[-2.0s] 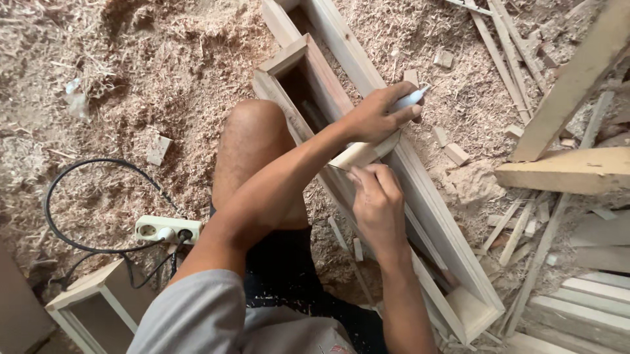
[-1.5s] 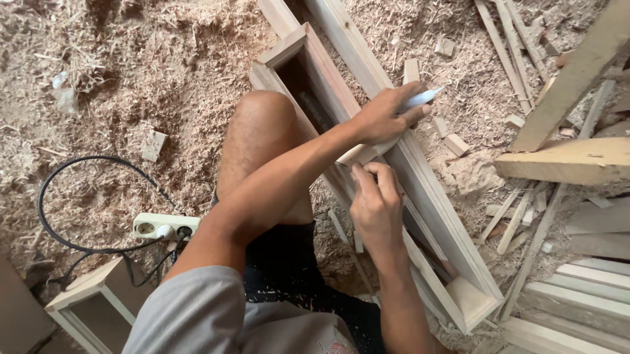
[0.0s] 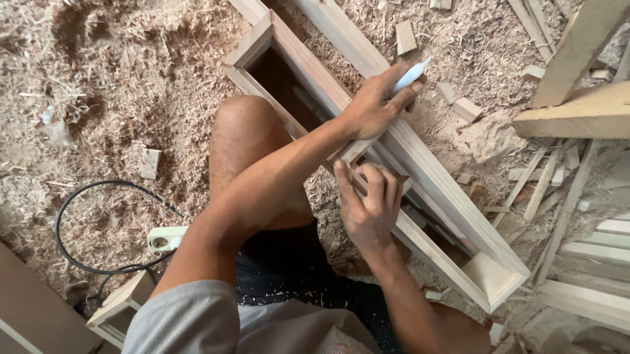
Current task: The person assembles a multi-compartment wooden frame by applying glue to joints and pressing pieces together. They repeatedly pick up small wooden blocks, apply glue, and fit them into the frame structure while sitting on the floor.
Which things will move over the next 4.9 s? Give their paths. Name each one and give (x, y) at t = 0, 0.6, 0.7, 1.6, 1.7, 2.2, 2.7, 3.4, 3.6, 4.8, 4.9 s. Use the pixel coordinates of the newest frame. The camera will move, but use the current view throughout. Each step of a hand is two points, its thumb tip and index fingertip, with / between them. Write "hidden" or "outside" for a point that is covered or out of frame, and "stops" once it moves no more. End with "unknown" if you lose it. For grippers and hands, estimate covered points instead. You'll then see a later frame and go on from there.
small white glue bottle: (411, 76) (408, 78) (409, 78) (411, 82) (412, 82) (409, 85) (403, 83) (400, 83) (401, 81) (407, 169) (390, 173)
left hand: (419, 88)/(421, 88) (416, 90)/(413, 93) (417, 89)/(415, 92) (419, 93)/(417, 93) (418, 95)/(416, 97) (418, 98)/(414, 98) (411, 95)/(406, 100) (409, 95)/(408, 93) (407, 95)/(410, 93) (350, 65)/(359, 27) (340, 47)/(346, 23)
right hand: (344, 174)/(335, 160) (336, 182)/(334, 164) (336, 183)/(334, 162) (330, 188)/(343, 162) (324, 184)/(343, 158) (328, 182)/(343, 158) (336, 192)/(343, 171) (326, 200)/(331, 177) (321, 195)/(332, 166) (414, 177)/(405, 166) (392, 177)/(383, 169)

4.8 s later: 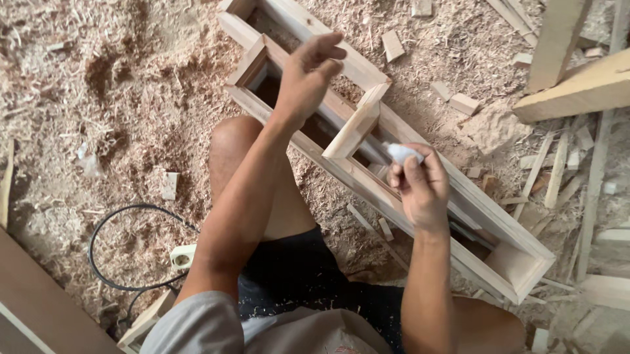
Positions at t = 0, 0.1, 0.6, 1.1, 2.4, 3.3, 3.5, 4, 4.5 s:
small white glue bottle: (404, 153) (388, 160) (361, 165) (361, 166) (412, 121) (375, 75) (378, 75) (373, 74) (367, 71)
left hand: (339, 66)/(343, 33) (329, 53)/(331, 32) (320, 46)/(321, 30) (327, 43)/(329, 29) (363, 83)/(378, 78) (381, 75)/(386, 66) (384, 77)/(388, 70) (375, 74)/(384, 69) (369, 69)/(378, 62)
right hand: (411, 159)/(401, 151) (390, 162)/(382, 158) (358, 166)/(363, 160) (361, 170)/(361, 164) (422, 133)/(409, 122) (506, 145)/(499, 151) (494, 133)/(486, 131) (487, 145)/(477, 138) (487, 150)/(481, 141)

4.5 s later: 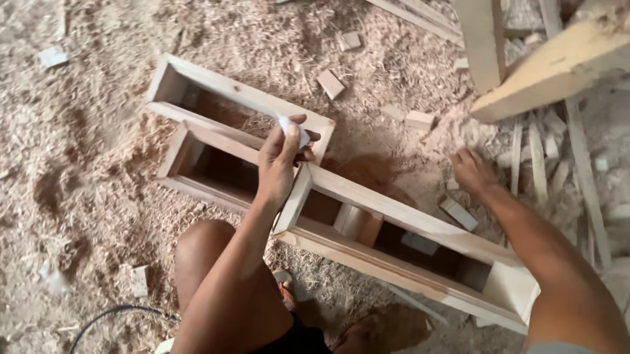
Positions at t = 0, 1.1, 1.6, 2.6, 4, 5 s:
right hand: (458, 163)/(450, 154) (307, 170)/(308, 156) (306, 191)/(308, 165) (306, 198)/(311, 172) (306, 189)/(311, 154) (312, 202)/(307, 172)

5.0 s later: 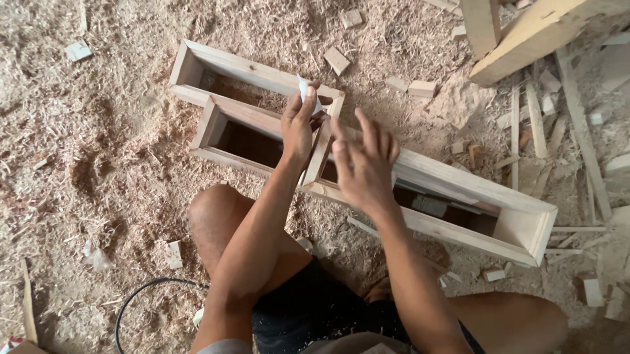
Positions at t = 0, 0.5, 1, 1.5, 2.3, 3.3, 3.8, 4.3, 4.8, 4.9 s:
small white glue bottle: (309, 96) (320, 91) (368, 107) (355, 122) (354, 122) (355, 126) (365, 115) (362, 111) (407, 170) (416, 175)
left hand: (309, 88)/(320, 78) (326, 95)/(333, 78) (335, 110)/(333, 65) (291, 82)/(293, 71) (283, 83)/(286, 73) (294, 80)/(296, 70) (299, 76)/(303, 66) (369, 120)/(366, 110) (418, 169)/(416, 165) (423, 177)/(418, 175)
right hand: (338, 149)/(331, 125) (362, 127)/(363, 109) (373, 115)/(364, 110) (358, 120)/(357, 120) (355, 122)/(357, 122) (356, 126)/(357, 126) (371, 114)/(365, 115) (369, 126)/(364, 107) (485, 140)/(474, 142) (528, 120)/(521, 119)

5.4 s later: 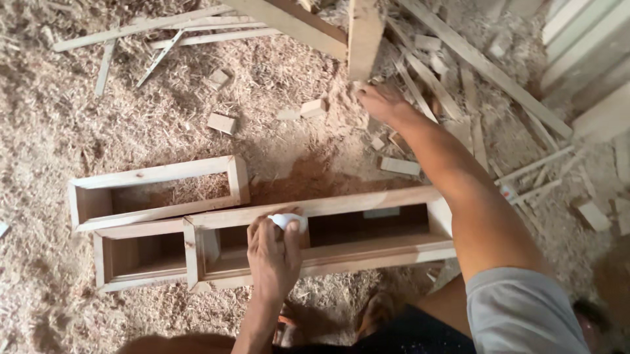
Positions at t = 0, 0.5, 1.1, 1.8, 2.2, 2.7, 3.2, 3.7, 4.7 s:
small white glue bottle: (287, 222) (286, 223) (284, 223) (285, 223) (285, 227) (286, 230) (279, 232) (423, 170) (442, 171)
left hand: (290, 223)/(288, 223) (293, 221)/(288, 211) (291, 222)/(284, 213) (293, 219)/(288, 210) (292, 222)/(287, 213) (295, 224)/(283, 213) (290, 228)/(282, 226) (435, 181)/(422, 179) (457, 180)/(433, 151)
right hand: (364, 96)/(365, 91) (369, 94)/(343, 99) (365, 102)/(355, 108) (364, 116)/(359, 120) (357, 126)/(356, 113) (448, 143)/(444, 144) (459, 198)/(459, 193) (455, 191)/(455, 183) (452, 190)/(450, 193)

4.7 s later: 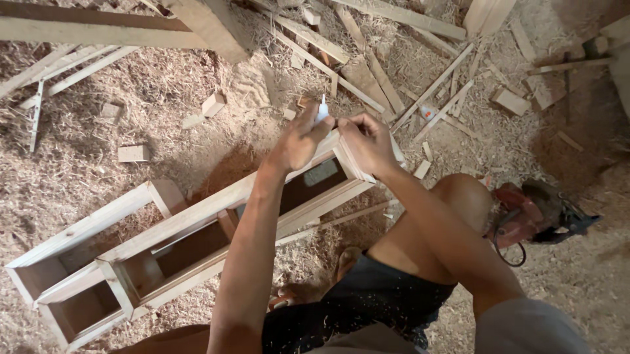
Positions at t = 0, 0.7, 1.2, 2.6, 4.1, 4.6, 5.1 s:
small white glue bottle: (321, 113) (321, 114) (320, 116) (338, 117) (336, 113) (340, 122) (339, 125)
left hand: (329, 116)/(311, 98) (330, 116)/(310, 96) (329, 118)/(313, 99) (343, 125)/(335, 108) (344, 122)/(338, 100) (347, 128)/(341, 118) (345, 132)/(339, 126)
right hand: (343, 126)/(343, 130) (344, 128)/(344, 130) (345, 128)/(348, 133) (307, 79)/(306, 75) (308, 66)/(307, 65) (387, 187)/(380, 179) (379, 189)/(380, 179)

